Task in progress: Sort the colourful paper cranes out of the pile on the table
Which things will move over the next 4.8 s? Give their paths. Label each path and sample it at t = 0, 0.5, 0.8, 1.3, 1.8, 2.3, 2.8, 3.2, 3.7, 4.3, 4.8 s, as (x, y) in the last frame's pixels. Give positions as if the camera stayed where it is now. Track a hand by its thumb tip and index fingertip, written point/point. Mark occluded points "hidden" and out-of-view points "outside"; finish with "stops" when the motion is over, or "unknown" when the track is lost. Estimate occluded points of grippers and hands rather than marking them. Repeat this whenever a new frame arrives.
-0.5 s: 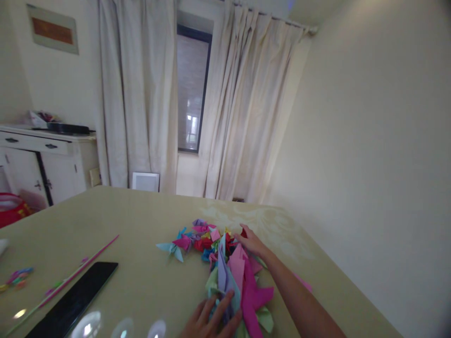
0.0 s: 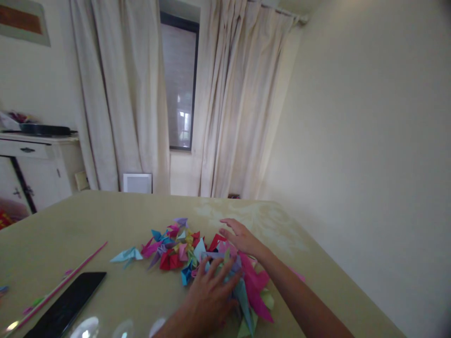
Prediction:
pile of colourful origami: (204, 258) (213, 268) (211, 269) (217, 270) (219, 258) (202, 257) (198, 263) (204, 268) (205, 265) (204, 254) (202, 254)
purple paper plane: (220, 271) (226, 263) (221, 260) (216, 270) (209, 270) (202, 270) (202, 270) (207, 285) (260, 271) stops
light blue paper plane: (242, 296) (235, 285) (227, 274) (214, 256) (202, 239) (190, 240) (178, 241) (195, 237) (196, 260) hidden hidden
pink paper plane: hidden hidden hidden hidden hidden hidden hidden hidden (175, 274) (158, 325) (158, 325)
pink paper star: (255, 286) (250, 274) (247, 268) (240, 256) (222, 227) stops
left hand: (232, 296)/(243, 271) (186, 247)/(182, 240) (202, 295)/(199, 261) outside/(239, 307) (230, 271)/(233, 248) (160, 261)/(151, 242) (155, 250)/(149, 238) (196, 279)/(196, 245) outside/(193, 296) (208, 280)/(213, 253) (189, 270)/(186, 255)
right hand: (219, 230)/(219, 221) (239, 317)/(239, 266) (221, 273)/(224, 242) (242, 247)/(238, 233) (256, 286)/(256, 259) (218, 257)/(222, 237) (236, 314)/(230, 269) outside/(223, 280) (210, 256)/(216, 228) (223, 293)/(222, 254) (229, 282)/(230, 250)

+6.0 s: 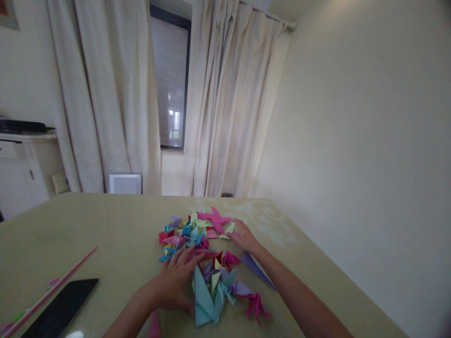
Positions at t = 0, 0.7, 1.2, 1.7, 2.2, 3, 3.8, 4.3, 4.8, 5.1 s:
pile of colourful origami: (204, 255) (197, 262) (188, 257) (167, 255) stops
purple paper plane: (256, 269) (256, 269) (256, 269) (256, 269) (258, 267) (254, 250) (261, 234) (267, 219) (259, 221) (255, 224)
light blue paper plane: (203, 300) (204, 315) (204, 315) (197, 312) (191, 310) (218, 314) (215, 245) (222, 239) (231, 237) (229, 227)
pink paper star: (216, 220) (199, 237) (194, 231) stops
left hand: (187, 313)/(205, 252) (183, 268)/(188, 239) (167, 288)/(177, 260) unknown
right hand: (227, 233)/(227, 219) (200, 248)/(194, 237) (220, 288)/(215, 262) (252, 244)/(250, 231) (247, 261)/(246, 249) (250, 241)/(250, 244) (262, 219)/(255, 217) (273, 212)/(273, 210) (266, 214)/(266, 211) (260, 214)/(258, 215)

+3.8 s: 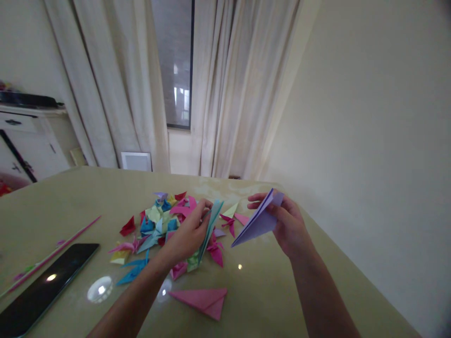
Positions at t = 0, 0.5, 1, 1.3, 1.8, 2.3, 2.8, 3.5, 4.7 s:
purple paper plane: (261, 220) (271, 203) (261, 204) (255, 208) (236, 207) (210, 197) (209, 195) (230, 218) (242, 222)
light blue paper plane: (211, 225) (218, 220) (228, 219) (226, 208) (221, 207) (202, 191) (193, 197) (224, 214) (235, 224)
pink paper plane: (204, 300) (204, 300) (204, 300) (204, 300) (204, 300) (204, 300) (194, 300) (257, 228) (246, 236)
left hand: (216, 213)/(216, 215) (216, 207)/(222, 212) (225, 215)/(229, 209) (225, 213)/(227, 206) (225, 213)/(227, 221) (204, 201)/(209, 206) (202, 200)/(203, 192) (221, 223)/(224, 231) (229, 229)/(225, 234)
right hand: (265, 202)/(257, 199) (280, 195)/(281, 193) (271, 196)/(271, 193) (263, 196)/(262, 198) (238, 207)/(241, 206) (218, 236)/(225, 230) (207, 302)/(209, 292) (265, 217)/(261, 218) (244, 224)/(248, 225)

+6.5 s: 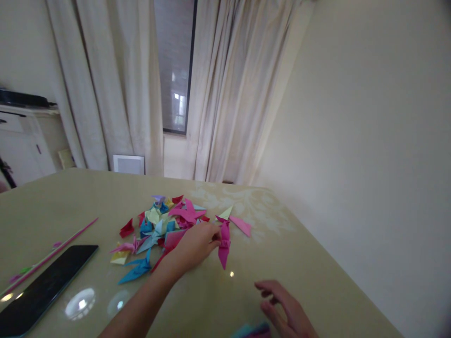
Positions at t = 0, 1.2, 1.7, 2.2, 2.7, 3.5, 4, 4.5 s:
light blue paper plane: (243, 331) (243, 331) (243, 331) (243, 331) (243, 331) outside outside outside
pink paper plane: (264, 335) (264, 335) (264, 335) (264, 335) (264, 335) (264, 335) (245, 327) (249, 326)
light green paper plane: (226, 213) (226, 213) (230, 210) (233, 216) (239, 208) (244, 277) outside hidden
magenta paper crane: (223, 222) (260, 224) (252, 227) (244, 227) stops
left hand: (219, 244)/(219, 247) (241, 233)/(239, 231) (219, 221)/(217, 215) (226, 223)/(225, 215) (234, 213)/(230, 209) unknown
right hand: (264, 294)/(257, 277) (264, 223)/(258, 222) (253, 226)/(247, 224) (248, 230)/(241, 221) (254, 230)/(248, 220) unknown

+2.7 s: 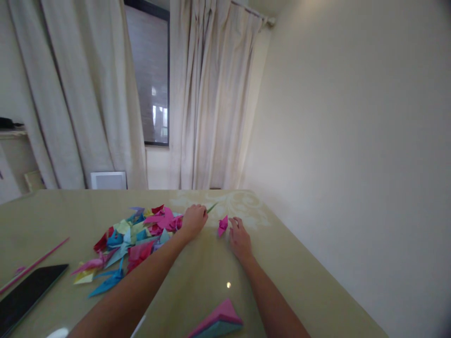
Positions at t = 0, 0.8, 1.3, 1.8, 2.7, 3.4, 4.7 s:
light green paper plane: (211, 207) (213, 268) (214, 335) hidden hidden hidden hidden
green paper boat: hidden (158, 267) (158, 267) (158, 267) (196, 254) (245, 232) (245, 247)
pink paper boat: hidden (144, 278) (144, 278) (146, 279) (155, 273) (224, 270) (224, 270)
light green paper boat: hidden hidden (165, 257) (165, 257) (165, 257) (165, 257) (189, 245)
lilac paper crane: hidden (185, 237) (185, 237) (185, 237) (185, 237) (185, 237) (194, 238)

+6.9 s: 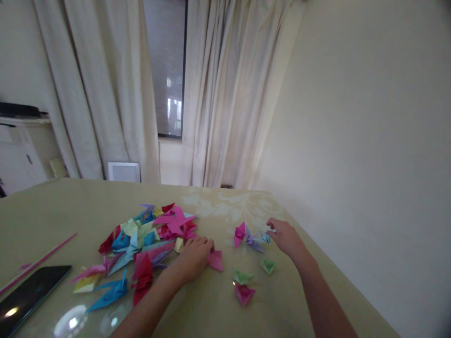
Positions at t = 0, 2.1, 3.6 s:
light pink paper plane: (215, 259) outside hidden
light blue paper crane: (266, 235) (270, 245) (270, 245)
red paper crane: (142, 276) (188, 297) (229, 227)
pink folded origami piece: (156, 252) (156, 252) (191, 226)
left hand: (204, 256)/(212, 254) (186, 283)/(191, 289) (191, 223)/(193, 223)
right hand: (272, 230)/(268, 227) outside/(257, 315) (216, 232)/(219, 212)

